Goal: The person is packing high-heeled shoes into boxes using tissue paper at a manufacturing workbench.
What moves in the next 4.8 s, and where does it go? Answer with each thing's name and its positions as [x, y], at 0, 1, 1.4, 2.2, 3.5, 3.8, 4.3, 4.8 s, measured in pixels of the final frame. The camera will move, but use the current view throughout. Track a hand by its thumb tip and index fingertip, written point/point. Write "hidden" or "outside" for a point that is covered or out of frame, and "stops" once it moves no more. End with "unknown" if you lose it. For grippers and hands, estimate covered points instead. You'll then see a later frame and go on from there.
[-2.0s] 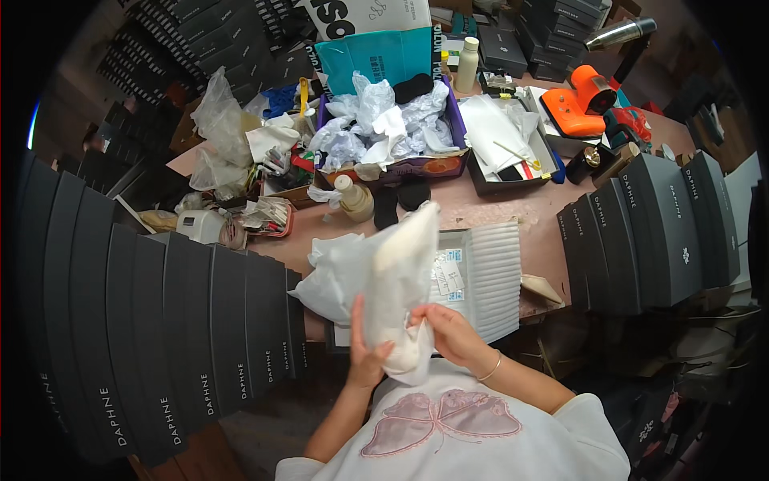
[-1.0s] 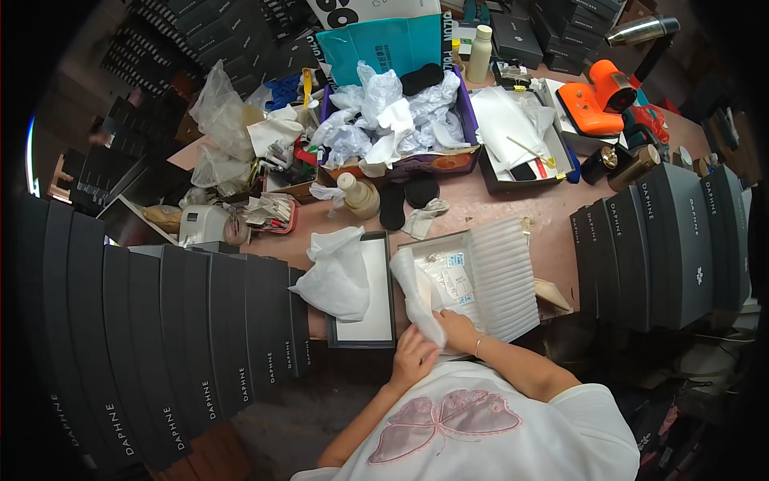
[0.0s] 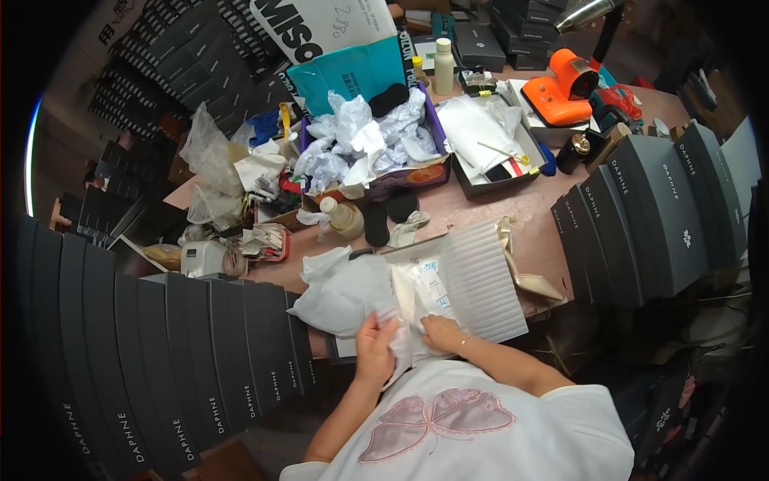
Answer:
cream high-heeled shoe: [526, 275] [443, 249] [413, 336] [448, 303] [403, 292] [391, 299] [323, 306] [428, 281]
white tissue shoe bag: [330, 292] [330, 292] [330, 292] [339, 265] [388, 284] [391, 294] [333, 308] [428, 281]
left hand: [395, 321]/[395, 310] [457, 310]/[448, 271] [412, 363]/[414, 350] [323, 279]/[324, 268] [391, 366]/[396, 362] [405, 378]/[413, 375] [333, 354]/[320, 336] [400, 275]/[376, 258]
right hand: [426, 335]/[427, 326] [470, 323]/[467, 292] [429, 336]/[399, 317] [519, 293]/[464, 293] [430, 312]/[416, 295] [417, 320]/[394, 306] [378, 375]/[363, 360] [444, 326]/[454, 289]

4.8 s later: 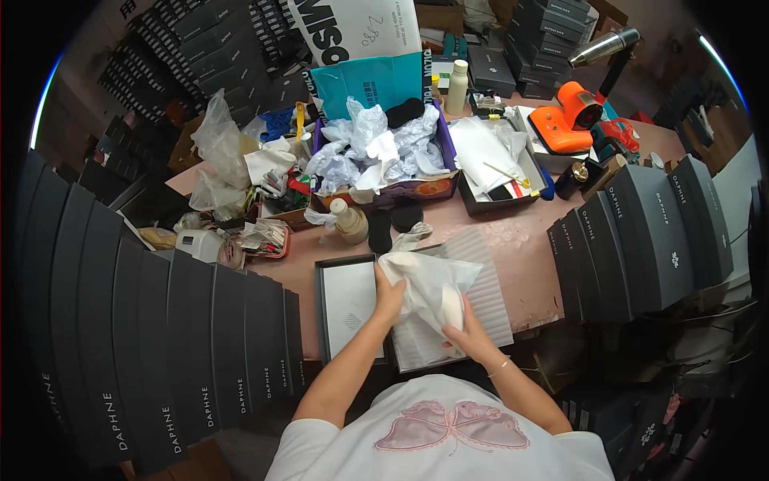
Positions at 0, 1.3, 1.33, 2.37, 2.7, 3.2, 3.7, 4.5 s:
dark gray shoebox base: [430, 310] [430, 310] [420, 310] hidden hidden [667, 231] stops
dark gray DAPHNE box lid: [351, 313] [457, 308] [446, 308] hidden hidden [692, 221] stops
dark gray shoebox base: hidden hidden hidden [44, 277] [55, 314] [57, 303] [192, 393] [442, 331]
dark gray DAPHNE box lid: hidden hidden hidden hidden hidden hidden [184, 335] [437, 297]
left hand: [405, 281]/[382, 262] [418, 342]/[404, 323] [412, 338]/[399, 321] [502, 381]/[505, 343] [406, 410]/[398, 378] [334, 403]/[321, 366] [204, 447]/[212, 411] [394, 322]/[397, 316]
right hand: [445, 332]/[456, 299] [488, 300]/[483, 300] [474, 305]/[474, 304] [621, 260]/[623, 218] unknown

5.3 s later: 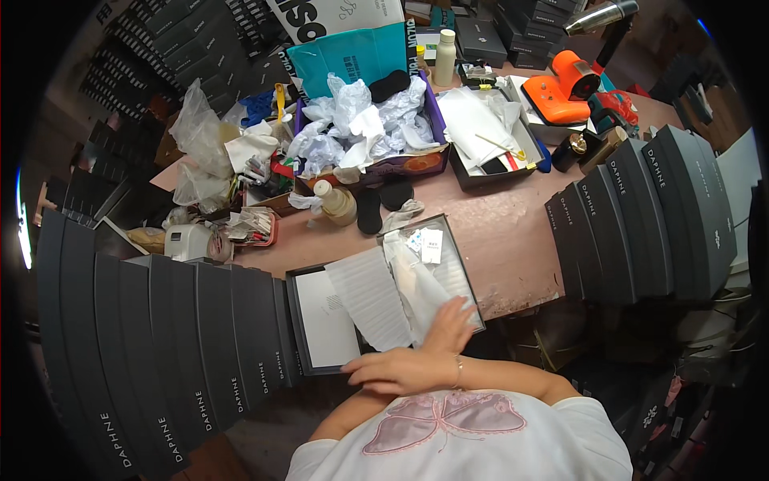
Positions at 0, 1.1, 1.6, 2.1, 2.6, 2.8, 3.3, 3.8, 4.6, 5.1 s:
cream high-heeled shoe: [421, 291] [401, 298] [370, 336] [409, 261] [387, 325] [390, 330] [389, 331] [394, 332] [392, 331] [387, 335]
white tissue shoe bag: [418, 289] [402, 294] [375, 336] [309, 297] stops
crumpled tissue paper wad: hidden hidden hidden [449, 281] [381, 304] [378, 310] [405, 279] stops
white foam toe insert: hidden hidden hidden hidden hidden hidden [384, 311] [389, 313] [434, 296] hidden
white toe insert pad: hidden hidden hidden hidden hidden hidden hidden hidden [384, 314] [410, 309]
left hand: [468, 333]/[467, 312] [366, 311]/[370, 297] [321, 300]/[350, 301] [321, 299]/[312, 277] [360, 303]/[399, 297] [357, 312]/[397, 306] [356, 317]/[396, 310] [360, 317]/[402, 308] [359, 315]/[401, 311] [356, 320]/[394, 316]
right hand: [378, 379]/[365, 368] [391, 309]/[394, 290] [422, 323]/[409, 288] [453, 278]/[450, 274] [395, 313]/[391, 297] [387, 320]/[385, 303] [398, 309]/[402, 297] [397, 312]/[391, 305] [418, 300]/[418, 291] [419, 313]/[418, 303]

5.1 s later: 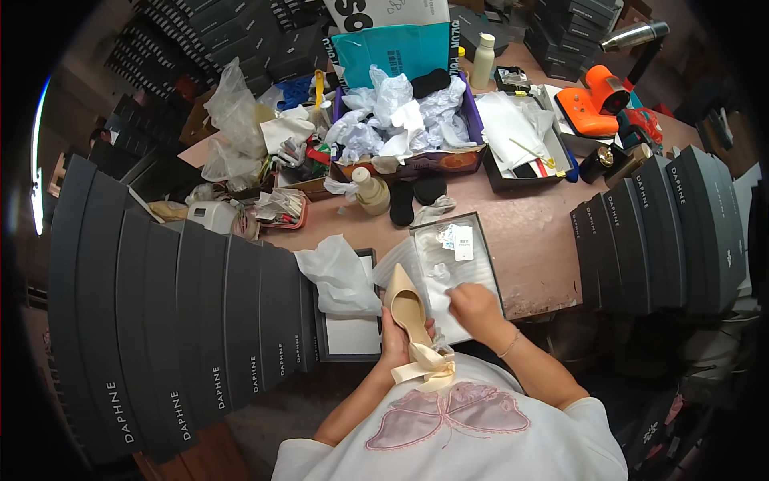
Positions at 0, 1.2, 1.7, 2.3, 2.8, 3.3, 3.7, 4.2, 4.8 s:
cream high-heeled shoe: [412, 325] [404, 323] [404, 331] [415, 323] [398, 333] [417, 317] [421, 319] [407, 328] [419, 319]
crumpled tissue paper wad: [439, 272] [439, 272] [439, 272] [439, 272] [439, 272] [439, 272] [439, 272] [440, 273] [413, 302]
white foam toe insert: hidden [456, 298] [456, 298] [456, 298] [456, 298] [437, 310] [415, 303] hidden hidden
white toe insert pad: [440, 299] [456, 314] [455, 321] [416, 317] [394, 311] [411, 295] hidden hidden hidden
left hand: [382, 306]/[420, 306] [366, 291]/[391, 287] [364, 306]/[402, 299] [409, 310]/[423, 309] [395, 317]/[413, 317] [409, 301]/[424, 302] [411, 302]/[426, 300] [390, 309]/[418, 316] [403, 304]/[420, 300]
right hand: [448, 304]/[449, 294] [368, 330]/[378, 309] [458, 342]/[462, 330] [427, 321]/[428, 306] [445, 306]/[446, 292] [441, 311]/[440, 298] [425, 310]/[418, 293] [444, 285]/[433, 271] [418, 316]/[418, 305]

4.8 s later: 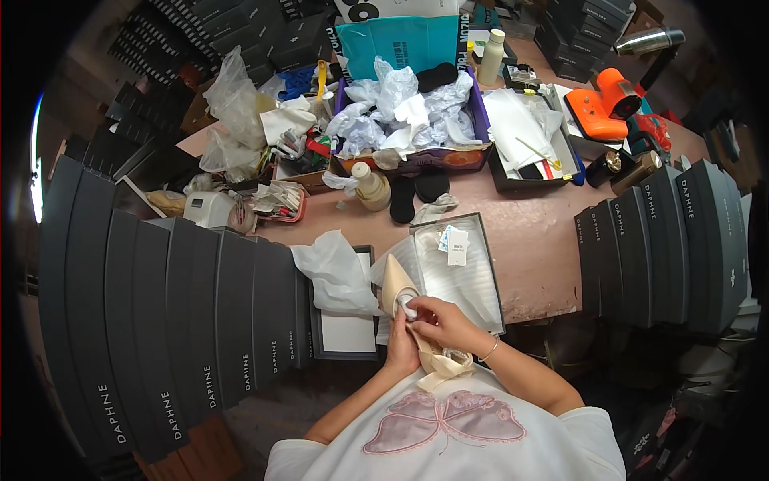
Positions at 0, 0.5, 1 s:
cream high-heeled shoe: [415, 321] [426, 321] [344, 285]
left hand: [399, 306]/[416, 302] [411, 308]/[430, 311] [360, 270]/[346, 253]
right hand: [414, 320]/[415, 307] [412, 301]/[421, 267] [442, 275]/[445, 249]

